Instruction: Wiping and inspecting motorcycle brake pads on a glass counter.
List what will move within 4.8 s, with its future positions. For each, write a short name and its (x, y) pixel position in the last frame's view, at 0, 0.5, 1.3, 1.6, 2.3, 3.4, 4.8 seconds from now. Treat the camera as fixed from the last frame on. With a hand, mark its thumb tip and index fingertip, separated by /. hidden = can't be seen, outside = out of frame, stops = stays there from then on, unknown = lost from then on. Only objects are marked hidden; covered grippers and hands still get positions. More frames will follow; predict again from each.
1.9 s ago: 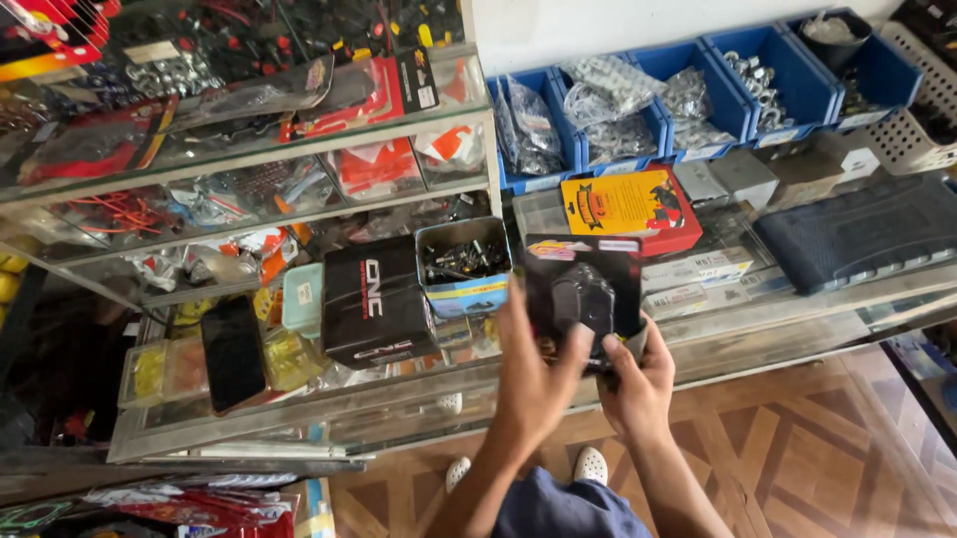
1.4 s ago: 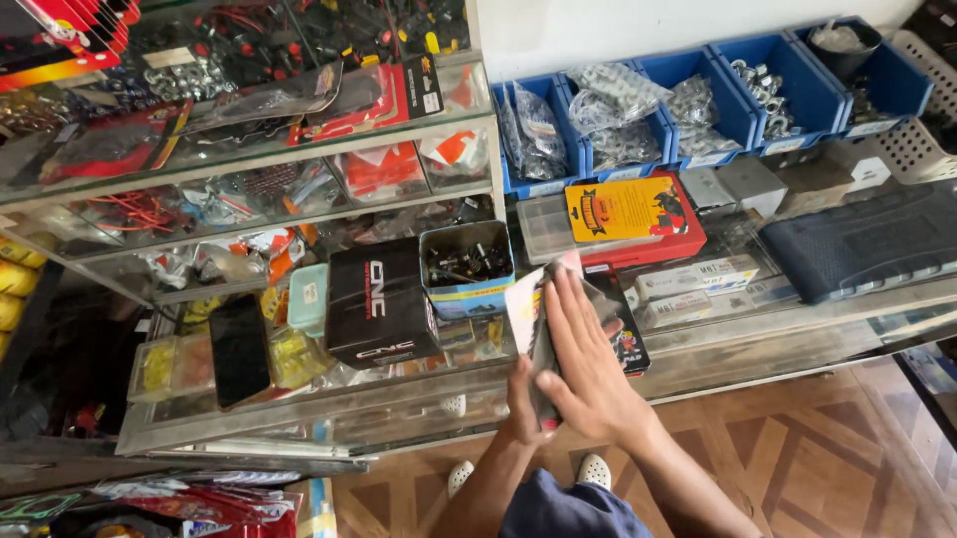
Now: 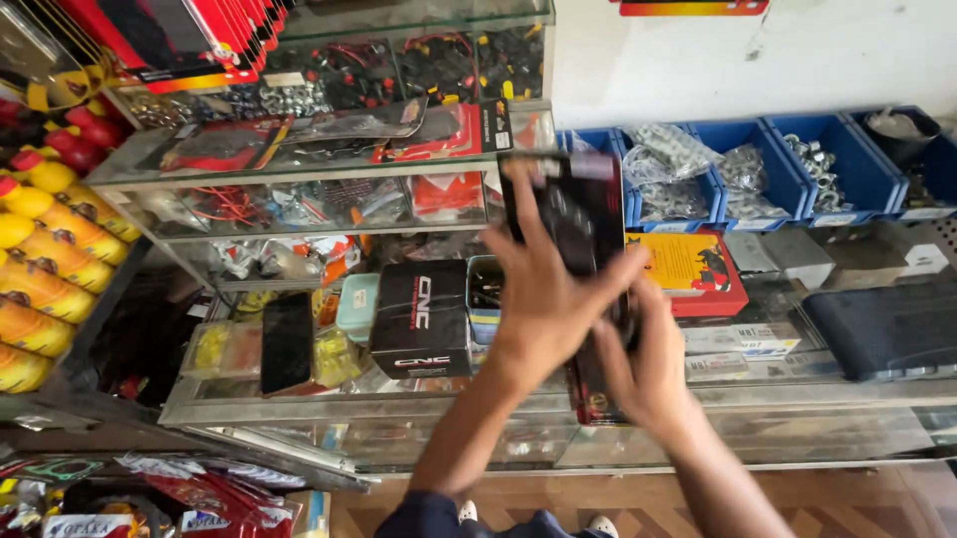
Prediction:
black brake pad package: (568, 227) outside outside outside hidden hidden hidden
black brake pad package: (595, 381) (595, 381) (595, 381) (595, 381) (626, 360) (630, 353) (623, 361)
small gray cloth: (624, 317) hidden hidden hidden hidden (697, 337) (665, 337)
left hand: (644, 262)/(508, 174) outside outside outside (597, 386)/(588, 373) (613, 382)/(602, 334) (606, 389)/(603, 344)
right hand: (601, 327)/(628, 274) (626, 15)/outside outside outside (648, 370)/(674, 364) (691, 375)/(721, 329) (661, 375)/(653, 344)

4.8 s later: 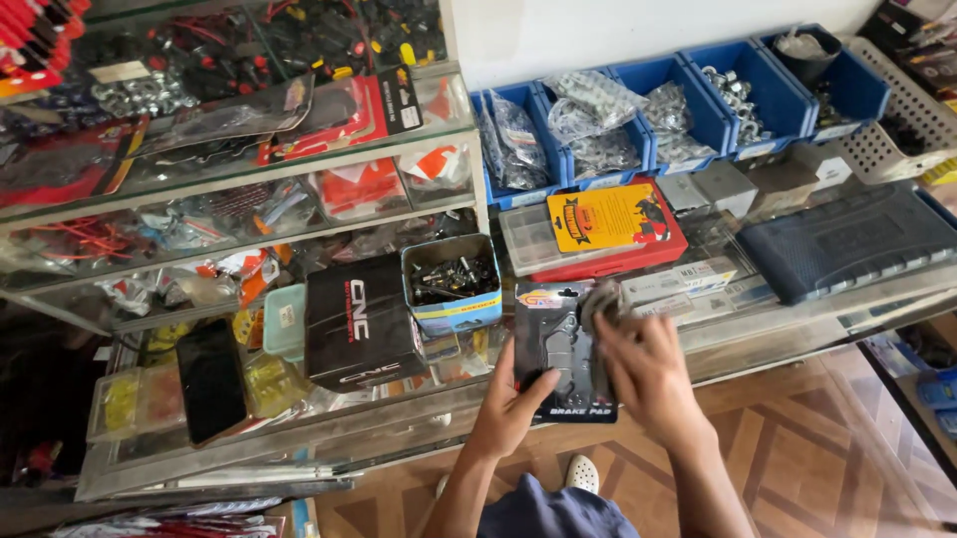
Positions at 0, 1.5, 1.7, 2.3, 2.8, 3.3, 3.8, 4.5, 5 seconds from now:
black brake pad package: (565, 351) (579, 375) (573, 373) (570, 351) (552, 334) (557, 327) (559, 335) (575, 358) (550, 350)
small gray cloth: (606, 311) (552, 342) (547, 359) (540, 393) (571, 360) (573, 383) (618, 351) (554, 353) (558, 322)
left hand: (554, 378)/(544, 328) (564, 404)/(563, 351) (564, 401)/(562, 351) (491, 355)/(542, 318) (505, 351)/(509, 310) (517, 349)/(524, 323) (534, 353)/(533, 322) (537, 380)/(537, 342) (516, 360)/(530, 329)
right hand: (607, 351)/(595, 320) (612, 360)/(570, 352) (598, 384)/(547, 368) (581, 427)/(538, 402) (576, 441)/(554, 399) (581, 439)/(572, 389) (593, 426)/(611, 355) (601, 420)/(566, 358) (572, 424)/(569, 347)

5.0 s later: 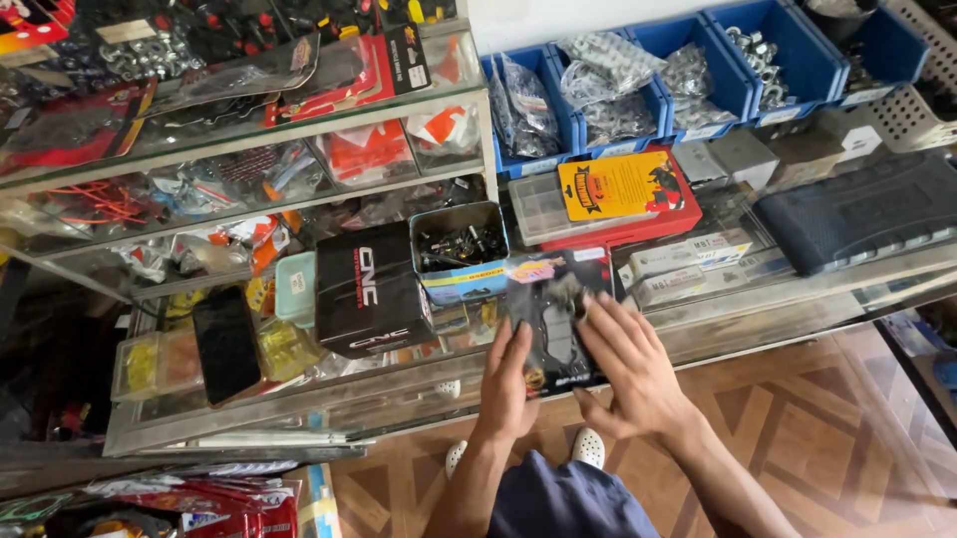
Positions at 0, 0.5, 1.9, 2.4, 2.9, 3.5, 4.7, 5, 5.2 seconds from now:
black brake pad package: (561, 321) (551, 302) (545, 283) (616, 283) (564, 272) (572, 294) outside outside outside
small gray cloth: (570, 294) (543, 344) (541, 298) (553, 291) (567, 282) (550, 238) hidden hidden outside
left hand: (526, 330)/(541, 300) (508, 321)/(525, 296) (507, 304)/(523, 283) (589, 301)/(542, 244) (537, 309)/(581, 254) (561, 376)/(563, 315) unknown
right hand: (580, 395)/(580, 319) (571, 429)/(556, 368) (543, 408)/(545, 331) (643, 336)/(660, 292) (559, 425)/(566, 324) (553, 391)/(543, 280) outside outside outside

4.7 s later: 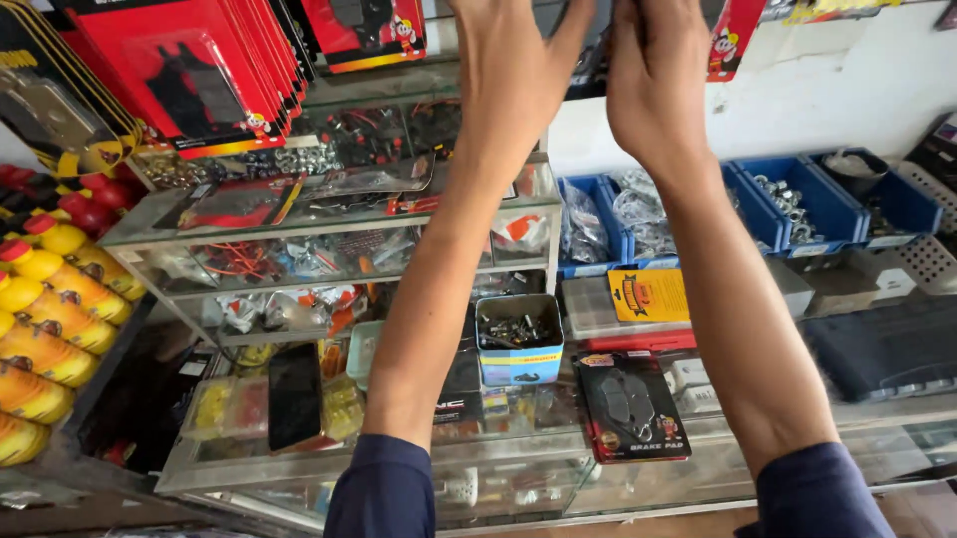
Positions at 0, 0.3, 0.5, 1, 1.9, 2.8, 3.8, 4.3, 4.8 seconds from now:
black brake pad package: (586, 37) (563, 18) (535, 5) hidden hidden hidden hidden hidden hidden
black brake pad package: (631, 405) (631, 405) (631, 405) (628, 411) (621, 400) (590, 408) (586, 409) (587, 401) (593, 410)
small gray cloth: hidden hidden (579, 85) (631, 226) (695, 399) (620, 363) (612, 352) (619, 360) (619, 350)
right hand: (627, 9)/(615, 1) (594, 41)/outside (606, 98)/(584, 60) (646, 401)/(683, 399) (694, 378)/(699, 374) (652, 396)/(642, 360) (597, 429)/(617, 368) (594, 452)/(618, 381) (595, 431)/(613, 364)

